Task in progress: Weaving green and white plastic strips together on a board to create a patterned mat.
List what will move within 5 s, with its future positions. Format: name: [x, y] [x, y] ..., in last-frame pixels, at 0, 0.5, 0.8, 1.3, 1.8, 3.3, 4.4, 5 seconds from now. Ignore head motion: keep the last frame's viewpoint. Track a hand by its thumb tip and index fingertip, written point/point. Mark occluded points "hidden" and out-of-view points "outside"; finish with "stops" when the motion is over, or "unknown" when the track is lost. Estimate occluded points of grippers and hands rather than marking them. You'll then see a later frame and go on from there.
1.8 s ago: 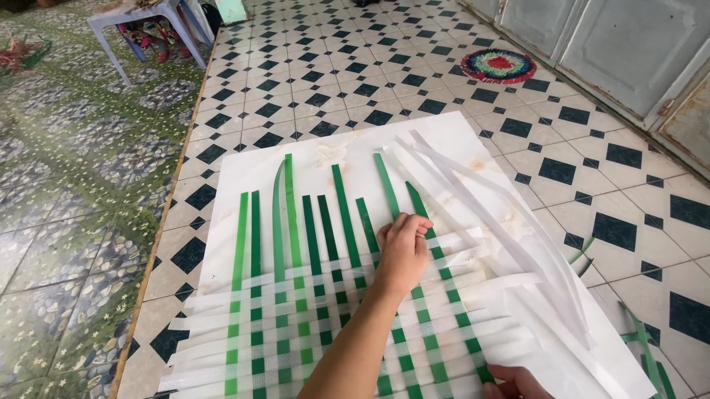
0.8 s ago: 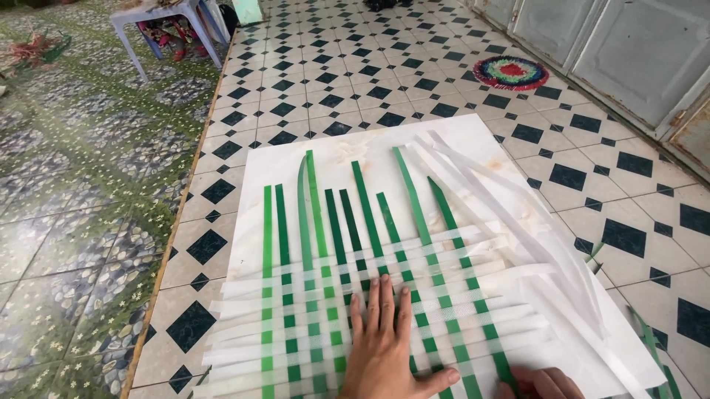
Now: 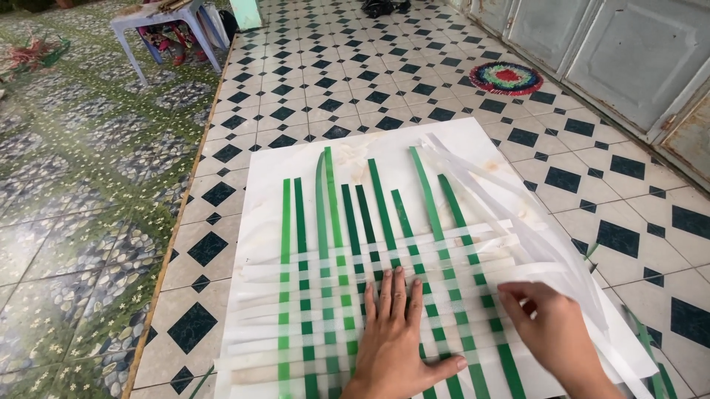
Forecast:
right hand: [505, 300]/[503, 291] [486, 278]/[490, 292] [486, 275]/[489, 288] [481, 279]/[486, 294] [478, 274]/[481, 294] [464, 306]/[481, 338] [474, 319]/[458, 324] [484, 302]/[481, 318]

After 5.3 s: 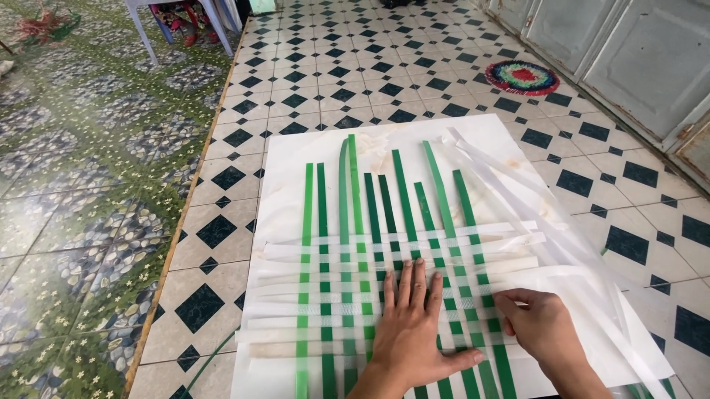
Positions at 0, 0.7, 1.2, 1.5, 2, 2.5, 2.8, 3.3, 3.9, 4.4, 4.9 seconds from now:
right hand: [500, 296]/[495, 305] [503, 267]/[500, 272] [489, 221]/[479, 218] [514, 343]/[512, 305] [534, 394]/[521, 371] [538, 398]/[523, 364] outside/[521, 360] [511, 372]/[523, 379] [517, 360]/[526, 368] [523, 287]/[525, 286] [497, 255]/[499, 274]

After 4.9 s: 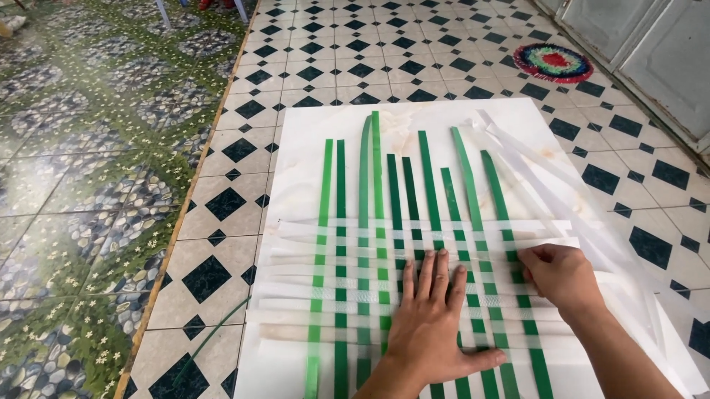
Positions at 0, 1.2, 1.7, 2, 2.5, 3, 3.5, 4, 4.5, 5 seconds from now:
left hand: [505, 356]/[462, 264] [507, 357]/[465, 263] [508, 357]/[465, 263] [510, 357]/[466, 264] [511, 360]/[467, 265] [510, 359]/[467, 264] [509, 359]/[468, 265] [512, 357]/[468, 267] [350, 268]/[316, 240] [307, 266]/[309, 250]
right hand: [522, 250]/[522, 270] [560, 315]/[543, 329] [513, 328]/[534, 305] [517, 326]/[525, 305] [520, 333]/[527, 308] [522, 330]/[521, 305] [529, 331]/[519, 303] [518, 326]/[522, 303] stops

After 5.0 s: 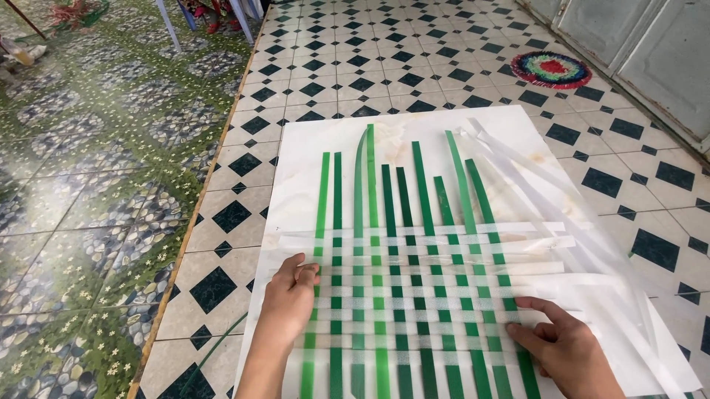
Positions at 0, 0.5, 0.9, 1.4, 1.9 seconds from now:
left hand: [303, 271]/[306, 257] [295, 274]/[310, 265] [304, 273]/[311, 266] [301, 265]/[311, 268] [304, 270]/[315, 271]

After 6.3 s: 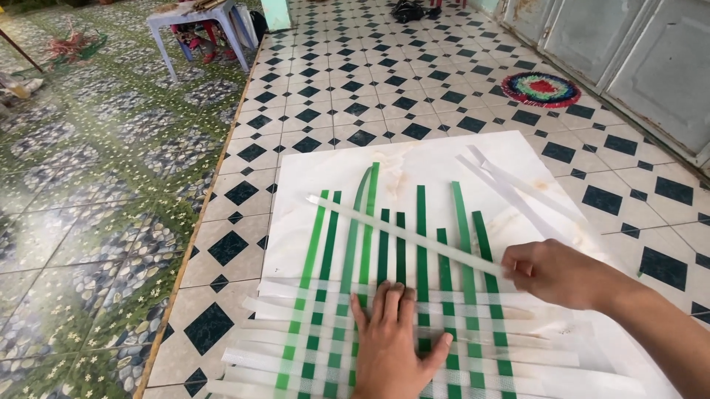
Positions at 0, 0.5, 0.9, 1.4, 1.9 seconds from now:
white plastic strip: [488, 267] [525, 290] [573, 319] [640, 287] [642, 309]
left hand: [448, 333]/[414, 300] [448, 311]/[415, 284] [424, 248]/[452, 257] [489, 308]/[452, 275] [445, 324]/[418, 281]

